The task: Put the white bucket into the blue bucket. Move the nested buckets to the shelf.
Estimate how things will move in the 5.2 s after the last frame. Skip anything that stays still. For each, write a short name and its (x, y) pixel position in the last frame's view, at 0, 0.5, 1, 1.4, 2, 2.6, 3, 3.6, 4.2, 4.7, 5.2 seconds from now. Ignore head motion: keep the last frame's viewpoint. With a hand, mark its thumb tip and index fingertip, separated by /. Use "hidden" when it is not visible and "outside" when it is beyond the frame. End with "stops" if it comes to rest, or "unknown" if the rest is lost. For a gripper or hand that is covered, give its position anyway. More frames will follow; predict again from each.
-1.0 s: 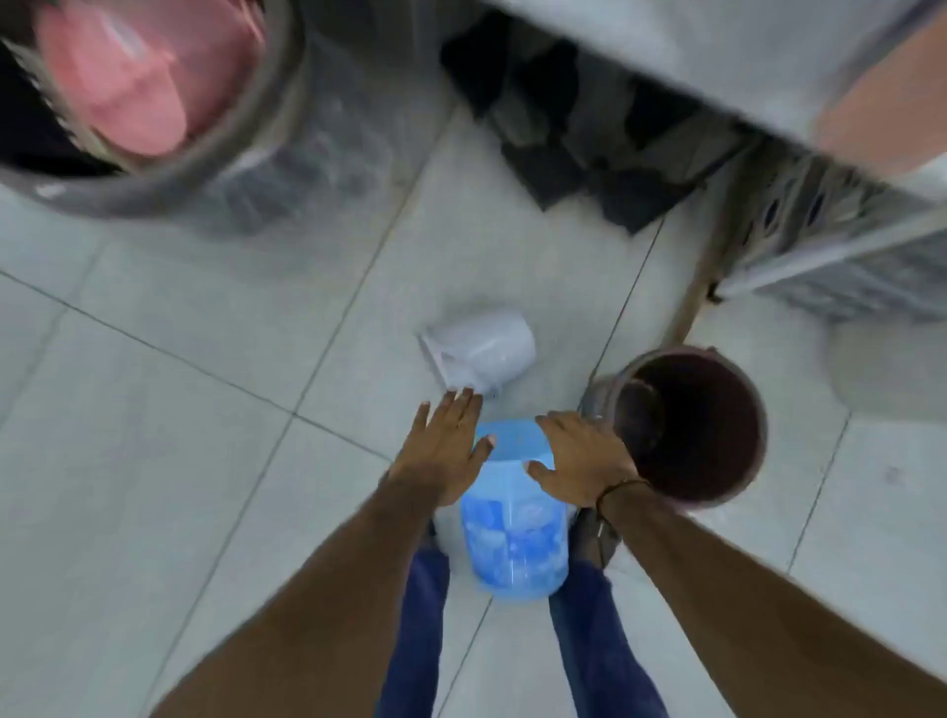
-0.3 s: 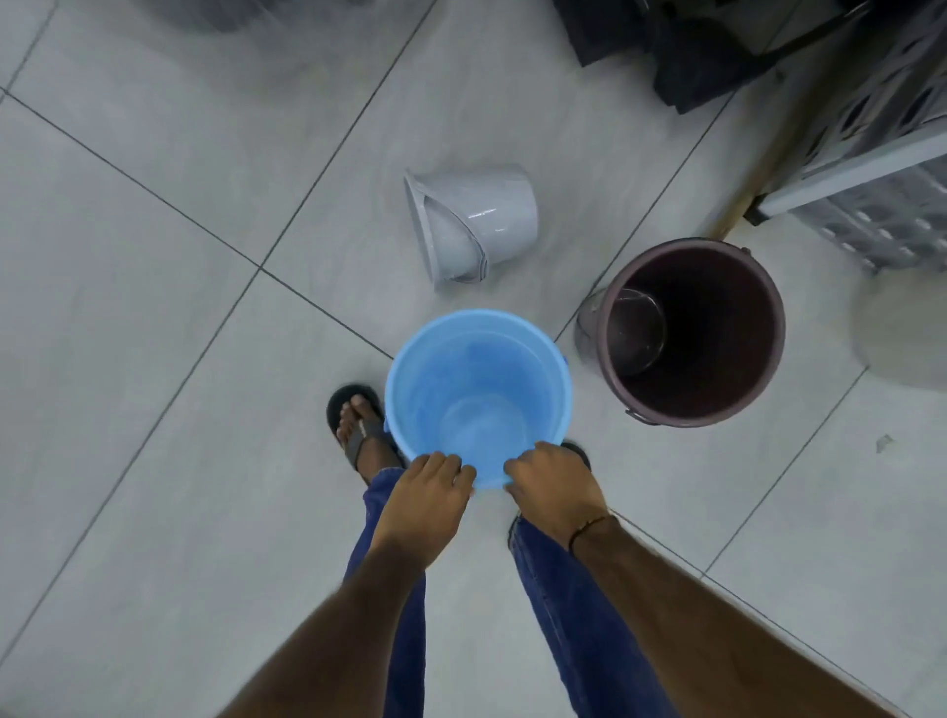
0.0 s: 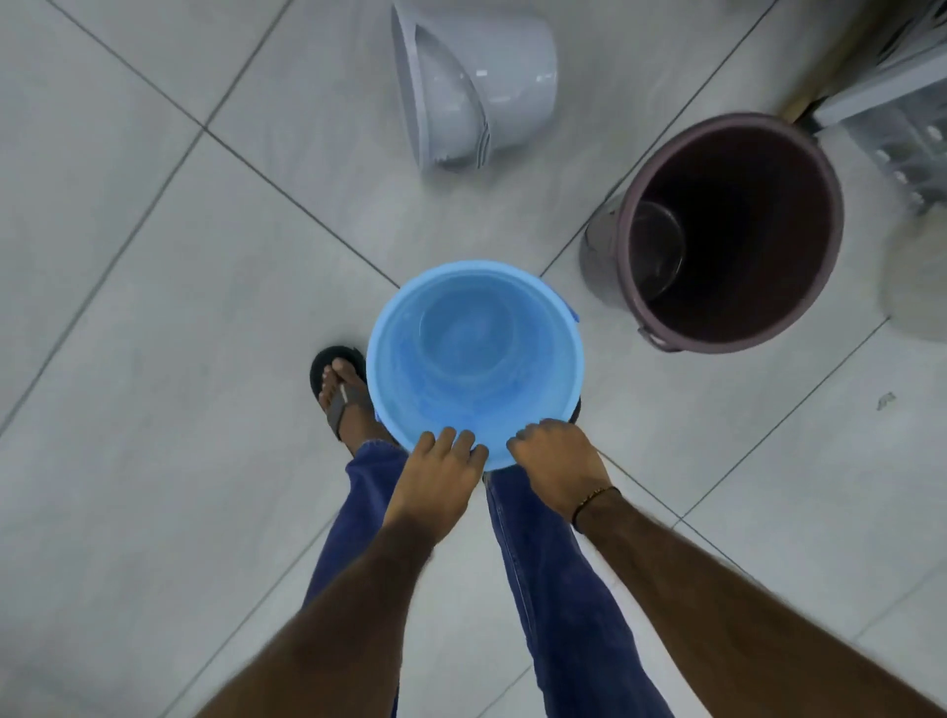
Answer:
blue plastic bucket: (475, 363) (486, 366) (486, 366) (486, 366) (486, 366) (486, 366) (483, 368) (478, 372) (443, 335) (829, 147) (697, 282)
small white bucket: (473, 86) (473, 86) (468, 62) outside (457, 95) outside (492, 377) (478, 381) (454, 349) outside (812, 258)
left hand: (456, 478)/(462, 469) (465, 363)/(450, 326) (431, 120)/(426, 110) (393, 85)/(409, 56) (401, 177)/(413, 163) (356, 314)/(385, 297) (397, 551)/(423, 528) (413, 425)/(361, 417) (326, 405)/(287, 363) outside (686, 276)/(667, 233)
right hand: (548, 456)/(535, 464) (584, 339)/(552, 314) (445, 93)/(406, 41) outside (488, 170)/(482, 173) (635, 199)/(596, 225) (572, 509)/(565, 517) (523, 421)/(564, 391) (544, 391)/(556, 385) outside (857, 325)/(869, 322)

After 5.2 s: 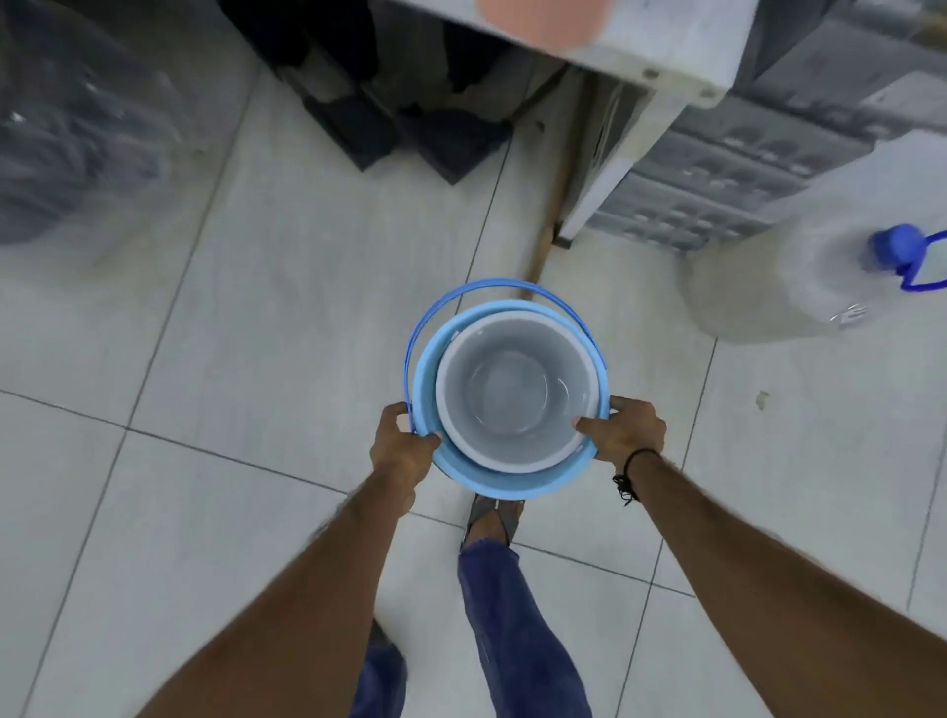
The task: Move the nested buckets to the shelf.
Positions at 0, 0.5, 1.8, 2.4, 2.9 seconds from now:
blue plastic bucket: (509, 400) (509, 418) hidden hidden outside
dark brown bucket: (497, 376) (497, 376) hidden hidden outside
left hand: (437, 438)/(416, 413) (482, 469)/(468, 447) unknown
right hand: (570, 422)/(592, 409) (546, 413)/(563, 430) unknown

